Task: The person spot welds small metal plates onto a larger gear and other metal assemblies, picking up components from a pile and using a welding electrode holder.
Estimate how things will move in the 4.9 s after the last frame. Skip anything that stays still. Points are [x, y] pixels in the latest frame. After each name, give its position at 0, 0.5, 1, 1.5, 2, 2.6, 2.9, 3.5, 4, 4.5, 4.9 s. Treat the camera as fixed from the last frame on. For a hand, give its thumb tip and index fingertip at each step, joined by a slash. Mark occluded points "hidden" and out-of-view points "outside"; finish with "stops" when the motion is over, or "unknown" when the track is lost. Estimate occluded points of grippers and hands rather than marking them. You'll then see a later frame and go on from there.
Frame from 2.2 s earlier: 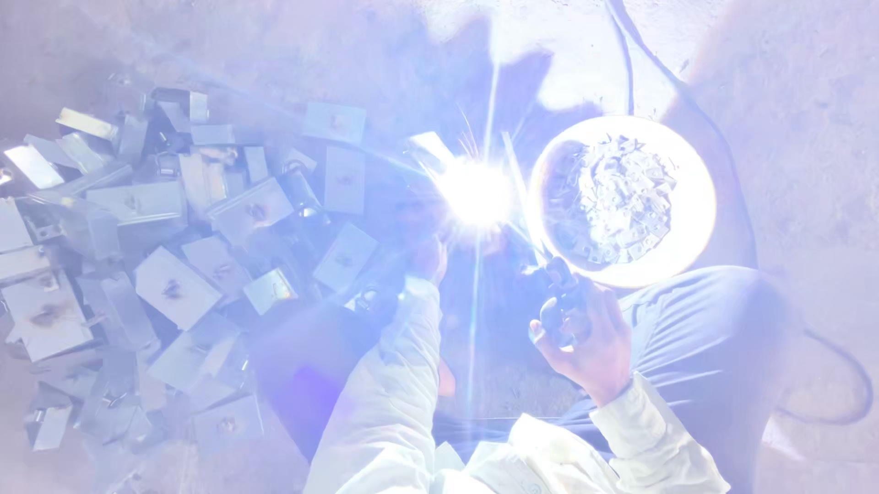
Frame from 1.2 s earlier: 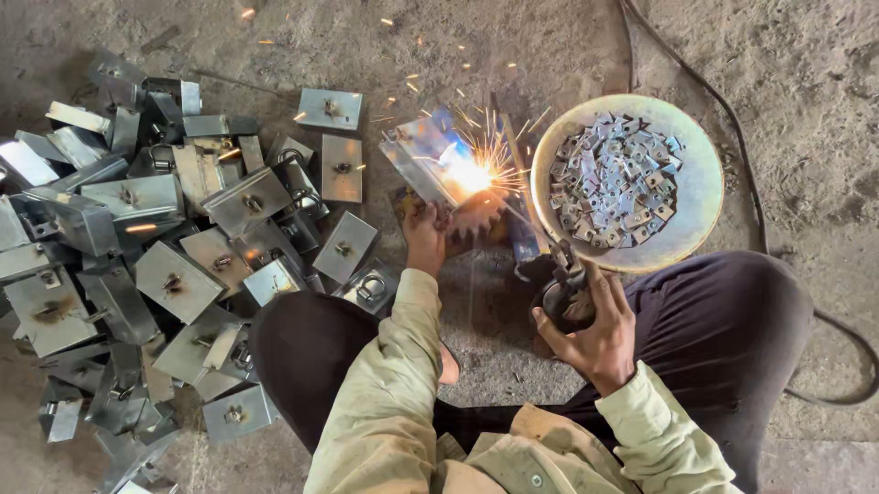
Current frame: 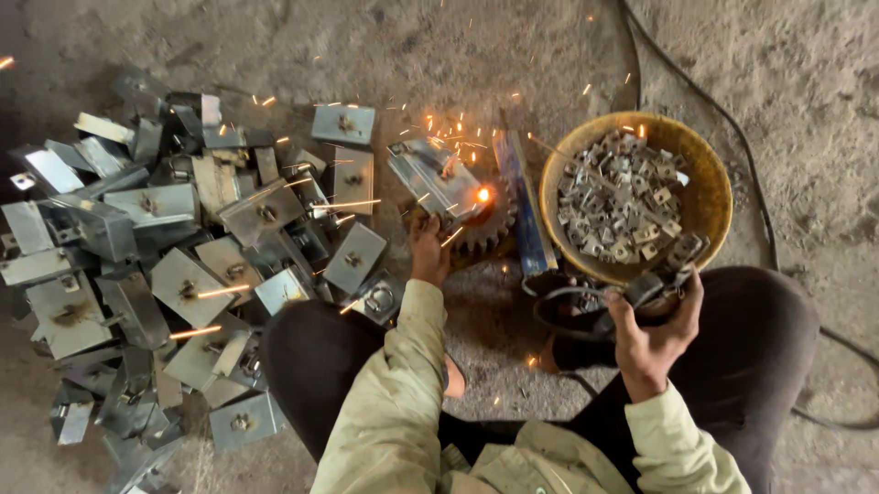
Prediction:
welding electrode holder: [657, 281] [670, 285] [683, 268] [635, 243] [660, 271] [678, 288] [684, 286] [717, 285] [729, 282] [644, 269] [593, 274]
galvanized metal lock box: [434, 178] [395, 234] hidden hidden hidden hidden hidden hidden hidden hidden hidden
galvanized metal lock box: [378, 299] [378, 299] [378, 299] [378, 299] [395, 287] [397, 271] [419, 168] [472, 192] stops
left hand: [434, 217]/[429, 209] [385, 216]/[385, 217] [354, 88]/[314, 73] [392, 270]/[364, 255] [397, 301]/[392, 292] [400, 252]/[385, 241] [427, 189]/[418, 180] [424, 189]/[423, 176] [580, 229]/[577, 224] [519, 260]/[516, 252] [436, 235]/[431, 229]
right hand: [615, 294]/[676, 260] [637, 290]/[685, 263] [661, 268]/[686, 248] [619, 250]/[642, 219] [631, 283]/[663, 246] [658, 291]/[674, 264] [664, 289]/[681, 262] [698, 288]/[723, 259] [709, 283]/[739, 255] [611, 284]/[652, 251] [569, 281]/[601, 250]

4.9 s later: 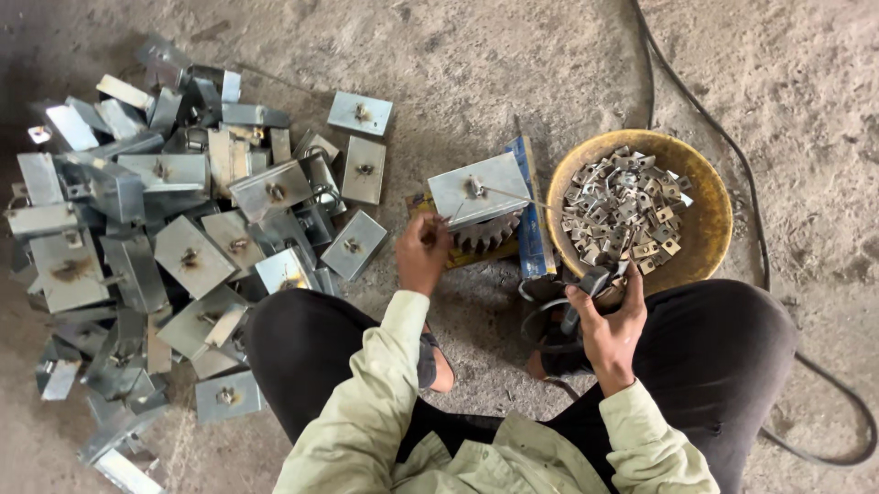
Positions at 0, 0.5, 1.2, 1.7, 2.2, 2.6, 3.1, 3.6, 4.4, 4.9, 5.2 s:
welding electrode holder: [599, 281] [590, 284] [605, 296] [576, 316] [569, 314] [570, 313] [569, 311] [573, 316] [564, 308] stops
small metal tab with hole: [442, 224] [424, 207] [445, 231] [454, 229] stops
left hand: [443, 227]/[438, 221] [431, 222]/[424, 217] [447, 235]/[450, 239] stops
right hand: [573, 286]/[610, 258] [567, 290]/[598, 263] [575, 304]/[625, 270] [550, 334]/[597, 294] [543, 333]/[591, 288] [543, 332]/[592, 286] [543, 332]/[591, 285] [542, 331]/[584, 291] [538, 326]/[586, 282] [538, 326]/[585, 282] [539, 325]/[581, 287]

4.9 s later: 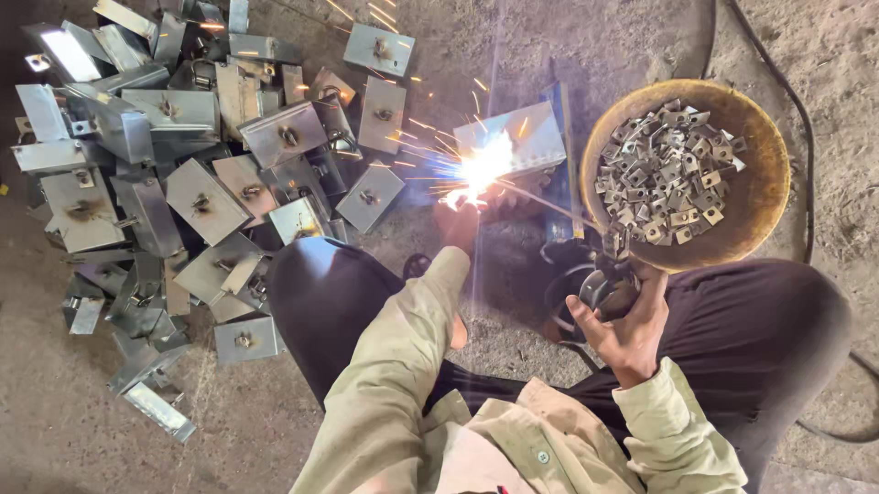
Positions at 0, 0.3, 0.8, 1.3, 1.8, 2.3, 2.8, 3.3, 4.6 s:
welding electrode holder: [604, 279] [603, 278] [615, 280] [626, 281] [670, 278] [668, 277] [605, 280] [602, 282] [609, 280]
galvanized metal lock box: [511, 141] [511, 141] [511, 141] [511, 141] [502, 169] [500, 149] [478, 140] stops
small metal tab with hole: [471, 192] [472, 192] [476, 188] [481, 187] [497, 217] [537, 151] [527, 164] hidden hidden
left hand: [475, 193]/[478, 200] [472, 197]/[475, 194] [471, 192]/[477, 196] [470, 188]/[469, 192] [439, 150]/[440, 167] [468, 179]/[470, 169] [463, 183]/[460, 175] [464, 188]/[455, 171] [464, 185]/[458, 178]
right hand: [572, 298]/[628, 253] [572, 297]/[622, 258] [579, 299]/[634, 264] [589, 300]/[643, 268] [627, 294]/[692, 279] [630, 284]/[700, 269] [566, 298]/[629, 255] [563, 299]/[617, 256] [569, 295]/[627, 254]

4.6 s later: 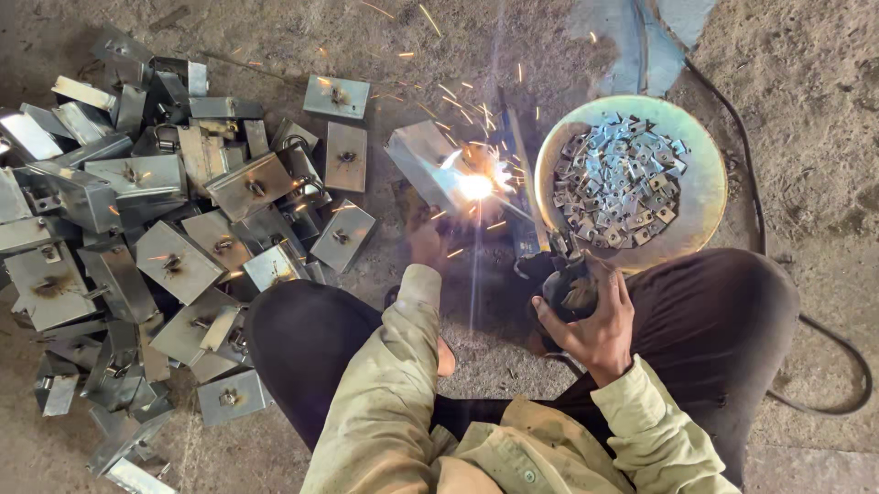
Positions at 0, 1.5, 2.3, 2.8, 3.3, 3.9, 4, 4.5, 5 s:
welding electrode holder: [573, 281] [765, 263] [688, 269] [585, 260] [602, 287] [580, 311] [579, 311] [573, 309] [576, 305]
galvanized metal lock box: [433, 165] [555, 136] [510, 173] [490, 181] stops
small metal tab with hole: hidden [592, 106] [556, 139] [519, 148] stops
small metal tab with hole: hidden hidden [500, 187] [436, 218] [459, 218] stops
left hand: [435, 209]/[428, 204] [608, 222]/[609, 209] [510, 191]/[508, 188] [437, 223]/[428, 218] [459, 220]/[466, 232] [453, 222]/[454, 225] [454, 222]/[456, 227] [453, 223]/[456, 229] [454, 224]/[457, 237]
right hand: [539, 300]/[584, 254] [737, 261]/[787, 255] [660, 268]/[713, 260] [552, 264]/[613, 232] [568, 299]/[627, 263] [541, 332]/[574, 305] [540, 331]/[574, 304] [539, 329]/[590, 293] [543, 327]/[583, 292]

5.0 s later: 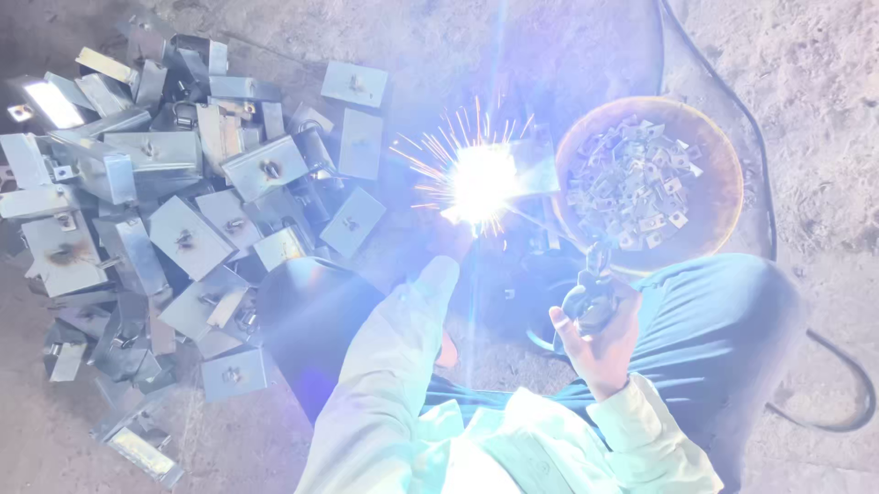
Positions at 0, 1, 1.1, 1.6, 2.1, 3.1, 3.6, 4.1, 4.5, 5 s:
welding electrode holder: [591, 292] [588, 292] [589, 293] [586, 293] [585, 292] [622, 286] [653, 286] [664, 285] [665, 288] [619, 290]
galvanized metal lock box: [508, 169] [508, 169] [508, 169] [508, 169] [508, 169] [508, 169] [503, 167] [488, 160] [495, 161] [457, 151]
small metal tab with hole: [543, 135] [543, 135] [543, 135] [543, 135] [543, 135] [543, 135] [529, 121] [477, 117] [476, 118] [442, 128]
small metal tab with hole: [475, 206] [476, 206] [477, 205] [471, 211] [472, 208] [475, 202] [481, 210] [510, 199] [523, 200] [498, 170]
left hand: [467, 212]/[470, 226] [468, 210]/[472, 217] [469, 209]/[470, 217] [470, 217]/[473, 222] [472, 216]/[467, 214] [469, 203]/[473, 215] [452, 155]/[443, 152] [449, 191]/[447, 196] [456, 191]/[456, 190] [446, 193]/[442, 184]
right hand: [556, 313]/[598, 281] [561, 310]/[556, 306] [559, 306]/[550, 306] [554, 308]/[601, 281] [554, 307]/[597, 283] [582, 303]/[647, 279] [615, 293]/[679, 281] [637, 288]/[685, 279] [640, 290]/[686, 281] [586, 301]/[649, 266]

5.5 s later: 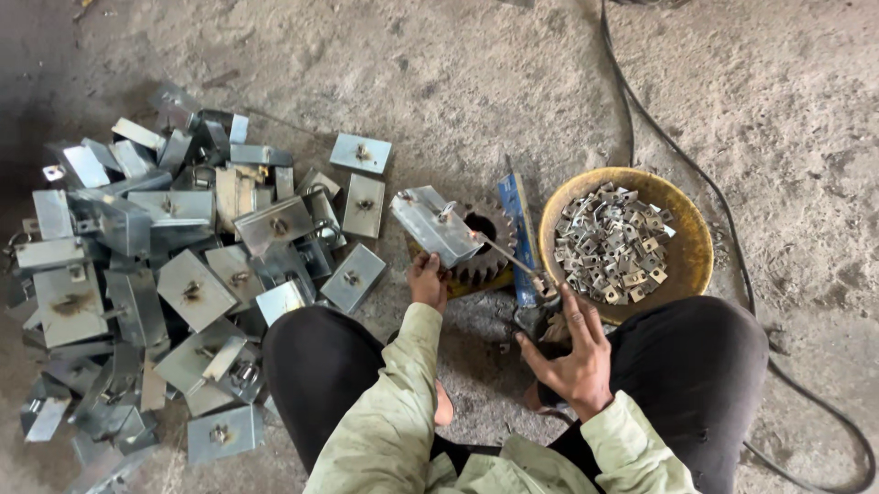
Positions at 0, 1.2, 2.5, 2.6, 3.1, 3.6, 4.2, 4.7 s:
welding electrode holder: [552, 313] [538, 308] [547, 311] [552, 317] [608, 297] [635, 279] [597, 272] [579, 257]
galvanized metal lock box: [435, 225] [429, 221] [428, 224] [431, 222] [419, 236] [419, 41] hidden hidden
galvanized metal lock box: [353, 279] [353, 279] [353, 279] [353, 279] [353, 279] [353, 279] [353, 279] [372, 262]
left hand: [434, 255]/[432, 253] [430, 253]/[426, 247] [429, 255]/[428, 252] [429, 255]/[429, 250] [426, 242]/[423, 246] [421, 99]/[380, 56] [391, 290]/[357, 290] [381, 284]/[344, 291]
right hand: [523, 336]/[568, 283] [521, 330]/[558, 279] [527, 329]/[563, 279] [525, 331]/[543, 313] [578, 303]/[639, 275] [603, 289]/[654, 270] [576, 278]/[611, 261] [555, 266]/[593, 246]

